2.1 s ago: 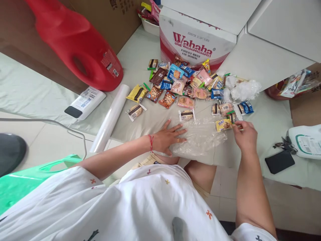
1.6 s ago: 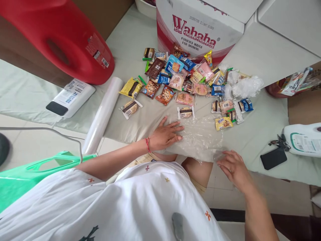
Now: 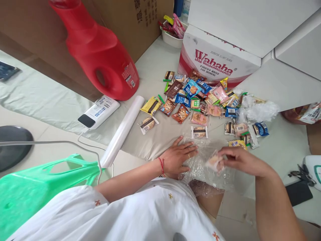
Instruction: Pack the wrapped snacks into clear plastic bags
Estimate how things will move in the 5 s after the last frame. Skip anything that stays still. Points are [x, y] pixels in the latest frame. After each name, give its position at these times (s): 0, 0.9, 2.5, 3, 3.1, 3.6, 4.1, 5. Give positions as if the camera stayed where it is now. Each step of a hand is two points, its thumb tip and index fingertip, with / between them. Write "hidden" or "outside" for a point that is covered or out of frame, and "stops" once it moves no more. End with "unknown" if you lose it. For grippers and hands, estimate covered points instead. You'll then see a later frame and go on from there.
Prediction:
pale pink snack packet: [215, 162] [208, 167] hidden hidden hidden hidden hidden hidden
pink wrapped biscuit: [215, 110] [214, 116] [209, 163] [208, 162] [208, 161] [208, 163] [207, 165] [203, 161]
left hand: [191, 171]/[199, 153] [190, 170]/[198, 153] [187, 143]/[195, 133] [189, 170]/[193, 171] [187, 175]/[196, 173] [189, 177]/[188, 178] [191, 162]/[192, 164] [187, 157]/[186, 159]
right hand: [218, 157]/[216, 157] [214, 120]/[214, 112] [227, 140]/[223, 138] [229, 177]/[223, 172] [230, 182]/[225, 174] [229, 186]/[223, 185] [222, 168]/[220, 170] [205, 171]/[199, 162]

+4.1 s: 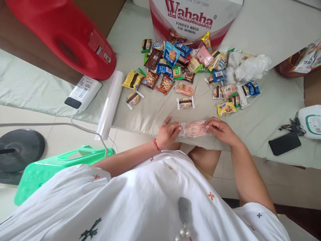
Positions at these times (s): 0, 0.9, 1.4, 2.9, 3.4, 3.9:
clear plastic sheet: [195, 129] [201, 128] [208, 129] [202, 124] [196, 120] [191, 118]
pink wrapped biscuit: [196, 129] [192, 127] [205, 127] [204, 124] [198, 123] [190, 121]
left hand: [179, 128]/[181, 130] [175, 125]/[175, 126] [194, 133]/[203, 125] [200, 130]/[209, 122] [198, 122]/[205, 113] [197, 112]/[203, 107]
right hand: [206, 126]/[207, 130] [192, 133]/[187, 127] [222, 129]/[220, 121] [189, 137]/[192, 128] [197, 127]/[196, 114] [200, 114]/[193, 109]

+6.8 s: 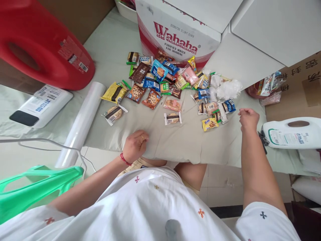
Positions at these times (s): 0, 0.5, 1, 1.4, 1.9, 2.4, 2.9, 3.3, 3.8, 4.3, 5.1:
thin clear plastic piece: hidden hidden hidden hidden [181, 122] [183, 131] [178, 137] [184, 135] [183, 138] [181, 137] [181, 129]
crumpled plastic wad: [229, 90] [233, 85] [203, 116] [195, 129] [207, 127] [230, 94] stops
left hand: [141, 140]/[147, 144] [143, 141]/[148, 144] [190, 127]/[189, 124] [194, 134]/[190, 129] [179, 122]/[177, 122] [181, 131]/[178, 129] [184, 135]/[175, 135] [182, 139]/[177, 131] [178, 134]/[172, 133] [184, 142]/[182, 139] [171, 131]/[167, 128]

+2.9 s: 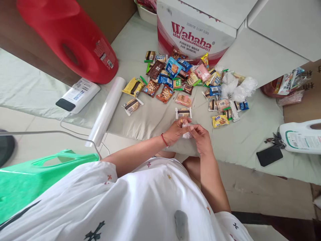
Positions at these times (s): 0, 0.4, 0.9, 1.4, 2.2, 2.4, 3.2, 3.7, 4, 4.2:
thin clear plastic piece: [188, 131] [193, 129] [192, 132] [191, 131] [191, 123] [196, 128] [208, 132] [202, 132] stops
white plastic bowl: [147, 13] [147, 13] [147, 13] [147, 13] [147, 13] [147, 13] [147, 13] [142, 40] [143, 41] [166, 29]
pink Nabati wafer packet: [144, 13] [144, 13] [144, 13] [144, 13] [144, 13] [144, 13] [144, 13] [141, 24] [138, 27] [152, 10]
large yellow and white packet: hidden hidden hidden hidden [131, 2] [131, 2] [131, 2] [133, 10] [134, 12] outside
left hand: [194, 127]/[186, 127] [193, 130]/[187, 124] [188, 125]/[183, 125] [195, 133]/[192, 131] [182, 122]/[178, 120] [188, 129]/[185, 128] [160, 86]/[158, 92] [148, 55]/[146, 51] [145, 57]/[140, 59] [162, 53]/[153, 53]
right hand: [191, 127]/[190, 129] [202, 126]/[201, 130] [207, 133]/[206, 134] [205, 131]/[203, 133] [212, 136]/[211, 134] [203, 131]/[197, 127] [226, 136]/[223, 138] [219, 138]/[216, 138] stops

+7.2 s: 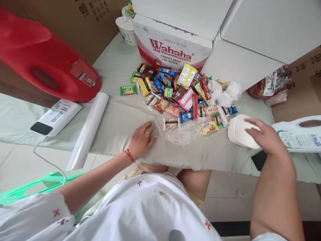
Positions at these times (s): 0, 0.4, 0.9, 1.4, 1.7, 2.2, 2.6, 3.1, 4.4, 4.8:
thin clear plastic piece: [183, 135] [183, 135] [237, 193] [217, 186] [219, 183] [221, 177] [212, 150] [207, 128] [205, 147] [203, 150]
crumpled plastic wad: [227, 95] [222, 95] [217, 92] [241, 95] [240, 106] [216, 92] [225, 95] [209, 102] [208, 127] [207, 129]
white plastic bowl: [244, 131] [238, 127] [238, 127] [238, 127] [238, 127] [238, 127] [238, 127] [238, 127] [253, 124] [267, 105]
left hand: [155, 136]/[157, 127] [157, 137]/[158, 129] [213, 184]/[222, 193] [209, 179]/[207, 181] [208, 185]/[213, 188] [224, 190]/[216, 180] [217, 133]/[214, 129] [210, 111]/[206, 105] [212, 132]/[211, 126] [210, 136]/[211, 130]
right hand: [244, 125]/[246, 119] [227, 92]/[231, 94] [218, 99]/[222, 79] [239, 97]/[244, 86] [240, 107]/[242, 97] [216, 90]/[212, 80] [231, 92]/[226, 86] [221, 118]/[216, 106] [253, 138]/[252, 137] [259, 111]/[258, 113]

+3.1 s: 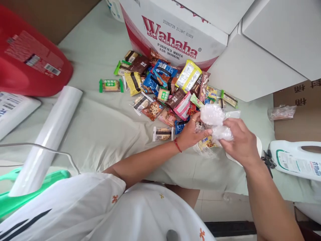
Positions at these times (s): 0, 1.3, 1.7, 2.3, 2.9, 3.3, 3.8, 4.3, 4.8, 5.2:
thin clear plastic piece: [205, 144] [199, 167] [197, 169] [207, 167] [201, 155] hidden hidden hidden hidden hidden
crumpled plastic wad: [213, 119] [206, 150] [204, 152] [206, 141] [204, 137] [208, 144] [217, 157] [198, 174] [134, 124] [115, 133]
small crumpled plastic piece: hidden [232, 115] [232, 115] [230, 114] [215, 147] [207, 162] [225, 177] [234, 219] [233, 202] [224, 200]
white plastic bowl: [253, 147] [253, 140] [272, 121] [269, 104] stops
left hand: [213, 131]/[207, 119] [211, 156]/[210, 146] [208, 158]/[209, 149] [208, 143]/[213, 124] [203, 139]/[208, 125] [215, 139]/[209, 132] [220, 182]/[231, 144] [195, 193]/[209, 168] [143, 130]/[138, 100] [129, 111]/[113, 79]
right hand: [223, 137]/[219, 122] [252, 156]/[250, 153] [262, 126]/[260, 127] [238, 112]/[239, 112] [210, 146]/[205, 140] [207, 163]/[209, 157] [214, 164]/[216, 157] [233, 185]/[232, 178] [231, 183]/[231, 179] [224, 183]/[226, 180]

